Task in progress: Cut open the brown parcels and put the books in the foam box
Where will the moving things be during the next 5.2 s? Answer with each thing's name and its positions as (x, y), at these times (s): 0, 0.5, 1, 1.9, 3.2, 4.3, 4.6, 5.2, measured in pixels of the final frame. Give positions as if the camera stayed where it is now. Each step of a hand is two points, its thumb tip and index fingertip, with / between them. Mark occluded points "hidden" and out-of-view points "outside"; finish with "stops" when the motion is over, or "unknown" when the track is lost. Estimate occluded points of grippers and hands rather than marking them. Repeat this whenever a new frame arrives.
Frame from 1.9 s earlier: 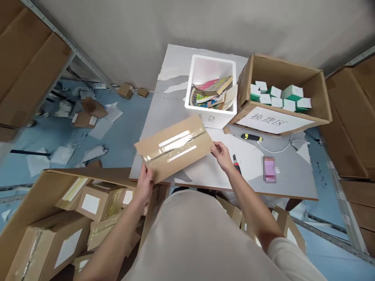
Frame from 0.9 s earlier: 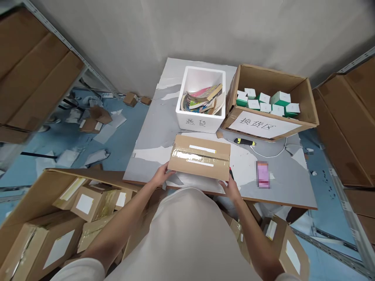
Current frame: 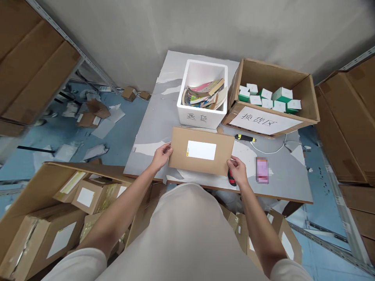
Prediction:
left hand: (174, 148)/(173, 142) (171, 148)/(172, 143) (175, 166)/(174, 157) (176, 142)/(175, 148) (171, 159)/(172, 158) (173, 165)/(173, 159) (174, 161)/(174, 161) (173, 142)/(173, 149)
right hand: (228, 160)/(227, 156) (226, 157)/(225, 155) (218, 171)/(220, 163) (225, 147)/(224, 156) (221, 165)/(221, 163) (220, 171)/(223, 158) (218, 166)/(218, 158) (222, 148)/(223, 156)

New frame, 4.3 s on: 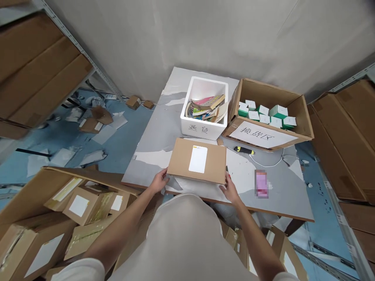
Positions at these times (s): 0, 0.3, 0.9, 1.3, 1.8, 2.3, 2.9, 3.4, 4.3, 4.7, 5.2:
red and black utility knife: (230, 186) (230, 186) (230, 186) (230, 186) (228, 178) (222, 152) (182, 155) (198, 157) (246, 176) (246, 178) (245, 183)
left hand: (173, 176)/(173, 169) (174, 171)/(174, 171) (175, 152)/(174, 159) (175, 149)/(174, 157) (183, 172)/(184, 162) (184, 173)/(186, 163) (184, 173)/(185, 163) (185, 174)/(185, 164) (195, 180)/(190, 156) (196, 179)/(190, 154) unknown
right hand: (219, 183)/(222, 170) (218, 178)/(218, 170) (222, 160)/(223, 168) (222, 157)/(221, 165) (224, 186)/(231, 175) (224, 162)/(226, 146) (196, 159)/(183, 154) (210, 160)/(198, 157) (239, 180)/(238, 169) (239, 181)/(236, 170) (243, 189)/(238, 177)

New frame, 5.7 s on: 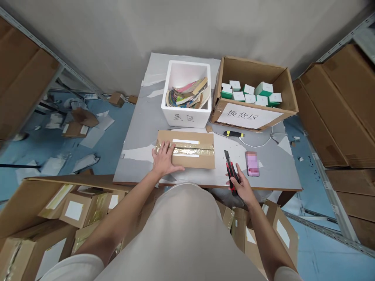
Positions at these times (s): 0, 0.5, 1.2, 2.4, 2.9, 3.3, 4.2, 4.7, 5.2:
brown taped cardboard parcel: (185, 150) (184, 149) (185, 151) (178, 152) (177, 151) (178, 151) (178, 151) (178, 150) (187, 164)
red and black utility knife: (231, 172) (223, 161) (210, 134) (216, 151) (216, 141) (217, 158) (221, 173) (213, 161) (224, 159)
left hand: (183, 166)/(174, 144) (159, 136)/(159, 132) (166, 175)/(164, 175) (155, 153)/(148, 150) (160, 162)/(147, 158) (177, 171)/(166, 148) (178, 169)/(164, 148) (157, 173)/(153, 160) (158, 153)/(160, 156)
right hand: (230, 176)/(230, 166) (222, 161)/(222, 160) (209, 134)/(211, 133) (217, 149)/(215, 148) (213, 142)/(214, 139) (215, 161)/(218, 149) (224, 179)/(222, 166) (213, 162)/(212, 160) (223, 159)/(224, 158)

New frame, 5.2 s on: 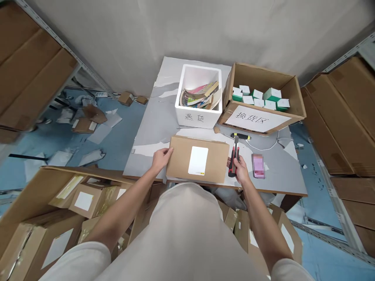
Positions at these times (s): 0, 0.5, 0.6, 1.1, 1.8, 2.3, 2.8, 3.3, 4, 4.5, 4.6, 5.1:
brown taped cardboard parcel: (198, 160) (198, 149) (198, 149) (200, 151) (199, 152) (200, 152) stops
red and black utility knife: (234, 158) (233, 157) (232, 161) (235, 163) (236, 149) (185, 149) (191, 149) (223, 153) (240, 168) (242, 174) stops
left hand: (172, 148)/(172, 152) (171, 146)/(173, 148) (171, 155)/(171, 153) (172, 161)/(172, 160) (181, 159)/(176, 149) (185, 165)/(186, 158) (185, 165)/(186, 158) (184, 165)/(186, 158) (203, 174)/(198, 153) (203, 172)/(199, 154) (203, 171)/(199, 154) (193, 152)/(189, 140)
right hand: (233, 158)/(234, 157) (232, 155)/(231, 154) (231, 161)/(231, 160) (234, 164)/(234, 162) (234, 150)/(234, 146) (196, 151)/(182, 147) (202, 152)/(188, 147) (235, 155)/(219, 152) (241, 170)/(240, 161) (245, 179)/(241, 168) (245, 183)/(241, 171) (243, 178)/(242, 174)

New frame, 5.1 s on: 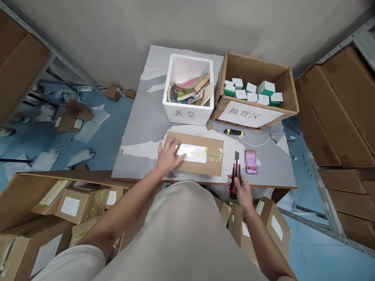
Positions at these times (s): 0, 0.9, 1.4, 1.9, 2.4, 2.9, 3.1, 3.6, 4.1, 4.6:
brown taped cardboard parcel: (193, 154) (188, 143) (189, 142) (188, 142) (181, 144) stops
red and black utility knife: (236, 175) (205, 145) (206, 176) (215, 158) (216, 148) (216, 159) (215, 159) (214, 160) (213, 167) (225, 152)
left hand: (183, 152)/(179, 140) (169, 164)/(167, 165) (182, 127)/(180, 117) (171, 131)/(164, 122) (165, 154)/(159, 143) (185, 164)/(179, 141) (185, 163)/(179, 141) (185, 161)/(179, 140) (185, 162)/(179, 140) (179, 157)/(174, 143)
right hand: (235, 178)/(234, 172) (211, 143)/(212, 142) (210, 176)/(210, 171) (218, 157)/(219, 154) (217, 147)/(219, 142) (217, 161)/(221, 151) (218, 162)/(220, 151) (219, 168)/(217, 154) (219, 176)/(218, 162) (226, 159)/(231, 151)

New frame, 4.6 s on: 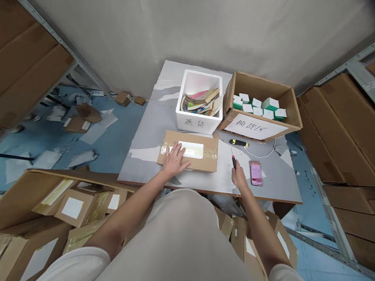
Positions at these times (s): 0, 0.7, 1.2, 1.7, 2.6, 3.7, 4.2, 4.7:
red and black utility knife: (234, 162) (217, 170) stops
pinkish-gray book: hidden hidden hidden (186, 150) (186, 150) (186, 150) (184, 152) (185, 137)
left hand: (189, 163)/(185, 150) (184, 172)/(182, 158) (186, 174)/(184, 156) (185, 177)/(183, 156) (162, 184)/(169, 177) (172, 171)/(161, 145) unknown
right hand: (233, 169)/(238, 161) (215, 155)/(222, 144) (194, 152)/(194, 139) (204, 128)/(204, 123) (201, 188)/(196, 180) (194, 160)/(207, 150) (192, 152)/(204, 149) (198, 139)/(199, 136)

